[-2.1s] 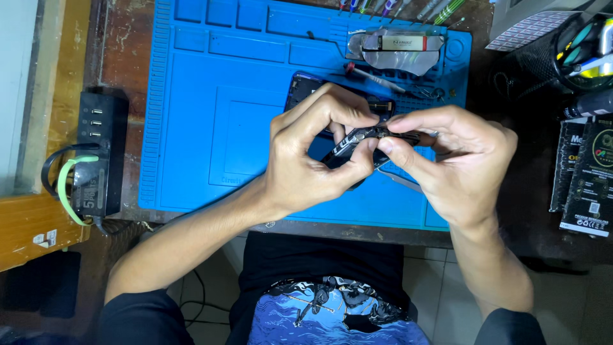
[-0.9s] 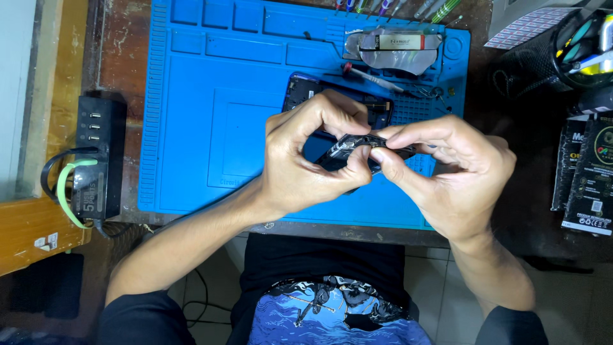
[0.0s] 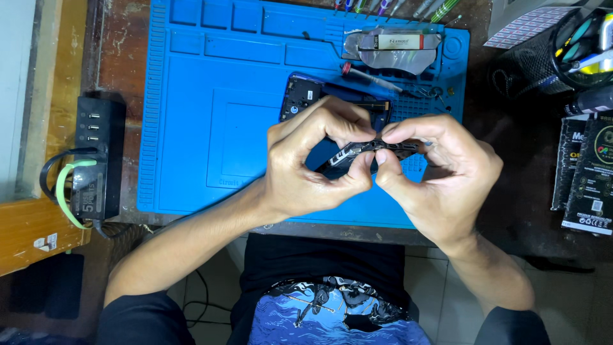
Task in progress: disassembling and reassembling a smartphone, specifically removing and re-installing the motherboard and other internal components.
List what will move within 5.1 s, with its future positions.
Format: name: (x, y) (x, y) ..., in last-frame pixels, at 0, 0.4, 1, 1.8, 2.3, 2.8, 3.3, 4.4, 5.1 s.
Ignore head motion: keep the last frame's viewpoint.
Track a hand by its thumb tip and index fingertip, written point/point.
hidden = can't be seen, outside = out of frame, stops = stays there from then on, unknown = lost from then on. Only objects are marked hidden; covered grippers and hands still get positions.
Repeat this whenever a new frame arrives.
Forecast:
left hand: (375, 148)/(363, 141) (372, 148)/(365, 141) (358, 134)/(373, 119) (370, 138)/(374, 122) (357, 135)/(381, 116) stops
right hand: (380, 148)/(392, 137) (385, 149)/(392, 137) (380, 137)/(386, 116) (382, 138)/(385, 119) (381, 134)/(393, 118) (383, 134)/(394, 118) (380, 138)/(393, 117) (385, 135)/(397, 120) (370, 135)/(391, 118)

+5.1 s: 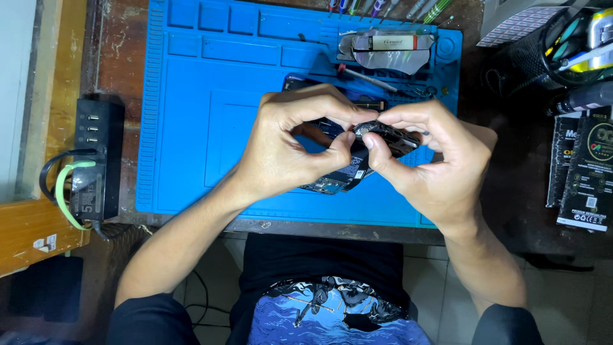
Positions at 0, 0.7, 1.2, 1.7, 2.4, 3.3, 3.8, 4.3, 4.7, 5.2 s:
opened smartphone with exposed battery and motherboard: (358, 155) (360, 155) (326, 177) (338, 86) (334, 107) (342, 119) (344, 117) (347, 122) (353, 130) (352, 130)
left hand: (351, 129)/(374, 116) (363, 142)/(357, 156) (349, 165)/(346, 167) (307, 90)/(328, 51) (354, 121)/(331, 59) (366, 138)/(339, 90) (367, 131)/(338, 104) (365, 133)/(339, 108) (367, 135)/(341, 108) (358, 137)/(342, 112)
right hand: (365, 133)/(385, 116) (390, 126)/(399, 115) (358, 160)/(350, 151) (392, 108)/(397, 103) (361, 128)/(368, 126) (369, 125)/(381, 107) (379, 120)/(383, 114) (384, 120)/(388, 117) (385, 123)/(391, 119) (389, 124)/(392, 122)

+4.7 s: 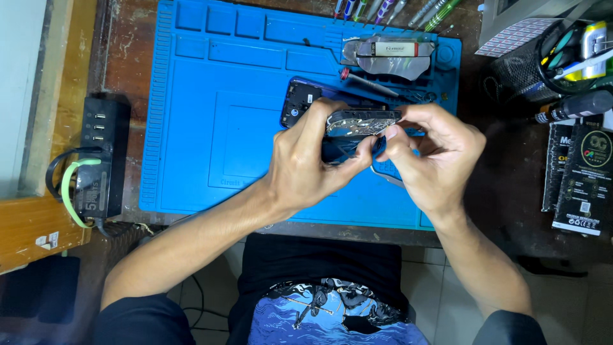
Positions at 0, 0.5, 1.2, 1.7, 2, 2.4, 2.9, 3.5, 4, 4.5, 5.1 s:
opened smartphone with exposed battery and motherboard: (356, 132) (355, 133) (357, 134) (356, 131) (355, 131) (338, 120) (338, 124) (341, 128) (312, 103) (315, 102) (318, 105)
left hand: (370, 138)/(345, 111) (363, 139)/(347, 114) (360, 137)/(348, 124) (357, 133)/(345, 117) (357, 132)/(344, 117) (347, 108)/(329, 102) (355, 118)/(335, 95) (368, 141)/(343, 89) (345, 103)/(305, 59) (348, 103)/(307, 61) (350, 108)/(313, 65)
right hand: (388, 126)/(394, 123) (391, 127)/(394, 126) (390, 131)/(392, 128) (384, 129)/(392, 121) (384, 126)/(393, 124) (372, 123)/(382, 102) (373, 120)/(391, 92) (375, 118)/(387, 93) (354, 157)/(348, 137) (350, 159)/(350, 141) (356, 151)/(351, 141)

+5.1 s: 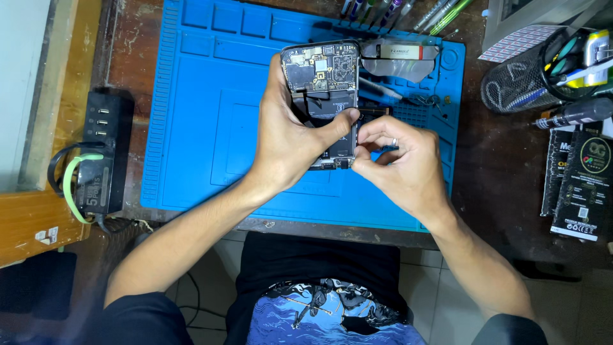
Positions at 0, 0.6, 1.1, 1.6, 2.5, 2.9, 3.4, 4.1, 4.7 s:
opened smartphone with exposed battery and motherboard: (324, 105) (333, 113) (339, 115) (344, 118) (353, 125) (353, 127) (353, 131) (356, 135) (357, 135)
left hand: (356, 109)/(321, 65) (363, 118)/(333, 76) (357, 122)/(343, 77) (361, 126)/(347, 85) (378, 142)/(352, 100) (377, 139)/(348, 108) (374, 138)/(349, 112) stops
right hand: (360, 152)/(356, 142) (367, 143)/(366, 133) (371, 143)/(373, 134) (373, 140)/(378, 131) (392, 127)/(395, 121) (388, 128)/(395, 124) stops

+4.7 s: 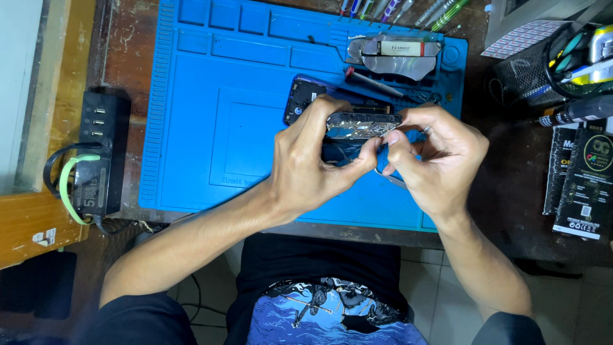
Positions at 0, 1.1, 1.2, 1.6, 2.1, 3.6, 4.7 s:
opened smartphone with exposed battery and motherboard: (357, 134) (365, 138) (364, 138) (363, 136) (366, 135) (370, 139) (373, 146)
left hand: (374, 138)/(351, 112) (365, 138)/(355, 122) (365, 138)/(355, 122) (363, 137)/(353, 122) (364, 129)/(371, 98) (361, 136)/(383, 102) (365, 143)/(383, 120)
right hand: (387, 130)/(396, 127) (393, 133)/(398, 130) (392, 133)/(398, 130) (393, 135)/(396, 129) (401, 109)/(401, 109) (369, 131)/(396, 85) (366, 128)/(392, 91)

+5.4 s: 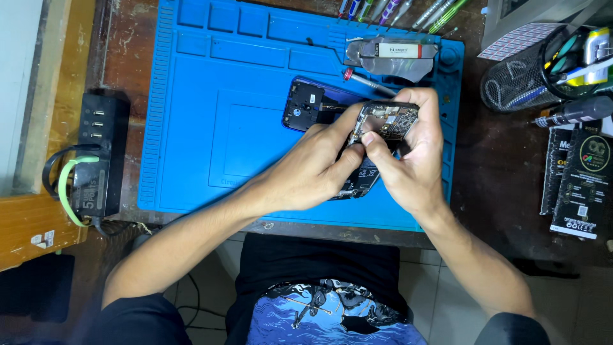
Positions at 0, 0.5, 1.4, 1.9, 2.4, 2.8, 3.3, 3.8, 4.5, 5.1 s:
opened smartphone with exposed battery and motherboard: (374, 147) (342, 119) (333, 176) (324, 180) (319, 180) stops
left hand: (362, 144)/(381, 123) (332, 91)/(344, 54) (287, 178)/(280, 175) (279, 187)/(269, 139) (266, 204)/(265, 157) (266, 206)/(259, 160) (299, 213)/(300, 157) (300, 212)/(298, 160) (296, 209)/(289, 159) (296, 207)/(287, 159)
right hand: (367, 132)/(395, 109) (384, 124)/(392, 77) (351, 207)/(355, 146) (340, 212)/(344, 159) (338, 213)/(340, 158) (336, 217)/(338, 164) (346, 218)/(361, 170) (347, 217)/(360, 170) (336, 163)/(332, 162) (302, 146)/(310, 157)

